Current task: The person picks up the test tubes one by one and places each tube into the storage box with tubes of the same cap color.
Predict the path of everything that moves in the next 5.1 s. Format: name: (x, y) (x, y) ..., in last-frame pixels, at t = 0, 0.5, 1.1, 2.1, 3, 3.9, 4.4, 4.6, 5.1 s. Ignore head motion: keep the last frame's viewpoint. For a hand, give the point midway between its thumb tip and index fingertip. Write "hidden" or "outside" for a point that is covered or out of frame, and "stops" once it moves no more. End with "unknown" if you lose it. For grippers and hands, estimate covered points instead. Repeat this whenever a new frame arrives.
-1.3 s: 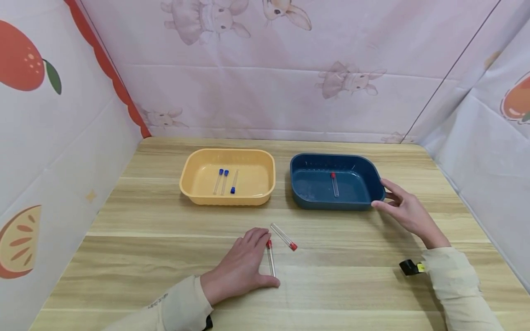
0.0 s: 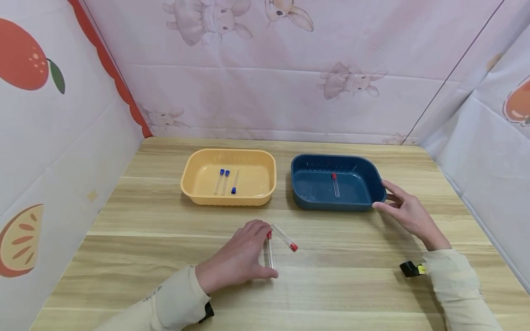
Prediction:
clear test tube with red cap: (270, 251) (278, 238) (283, 221) (308, 194) (316, 177) (323, 176) (328, 182) stops
left hand: (272, 252) (279, 239) (285, 225) (309, 196) (316, 178) (322, 176) (327, 181) (328, 183) (328, 186)

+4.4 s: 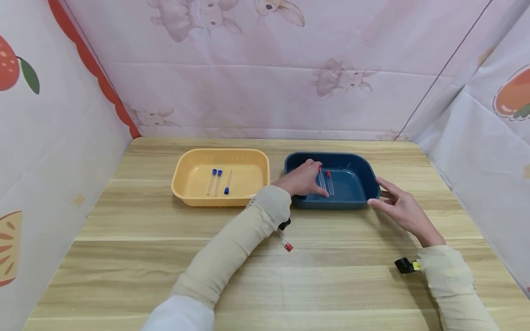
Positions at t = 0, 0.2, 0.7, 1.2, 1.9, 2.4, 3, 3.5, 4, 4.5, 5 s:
left hand: (321, 179) (322, 181) (323, 184) (323, 185) (323, 182) (321, 173) (309, 170) (295, 188) (286, 207) (277, 218) (273, 228)

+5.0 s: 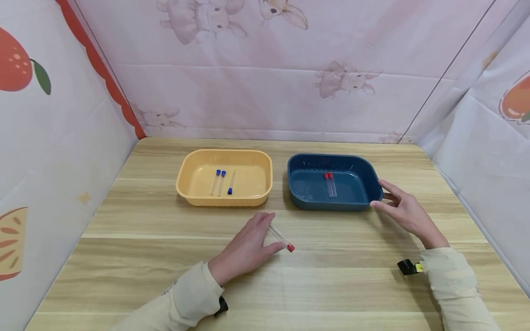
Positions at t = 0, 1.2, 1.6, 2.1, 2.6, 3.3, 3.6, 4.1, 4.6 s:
clear test tube with red cap: (281, 237) (283, 238) (288, 239) (291, 239) (291, 239) (292, 231) (296, 220) (303, 196) (310, 185)
left hand: (275, 228) (274, 237) (282, 238) (288, 238) (288, 239) (291, 231) (295, 219) (303, 197) (309, 185)

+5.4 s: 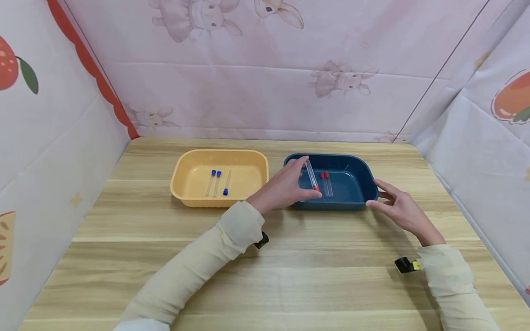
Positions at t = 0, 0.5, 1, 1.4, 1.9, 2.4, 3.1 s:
clear test tube with red cap: (312, 176) (313, 173) (316, 173) (318, 177) (320, 182) stops
left hand: (310, 174) (312, 172) (314, 172) (318, 175) (317, 183) (315, 187) (314, 186)

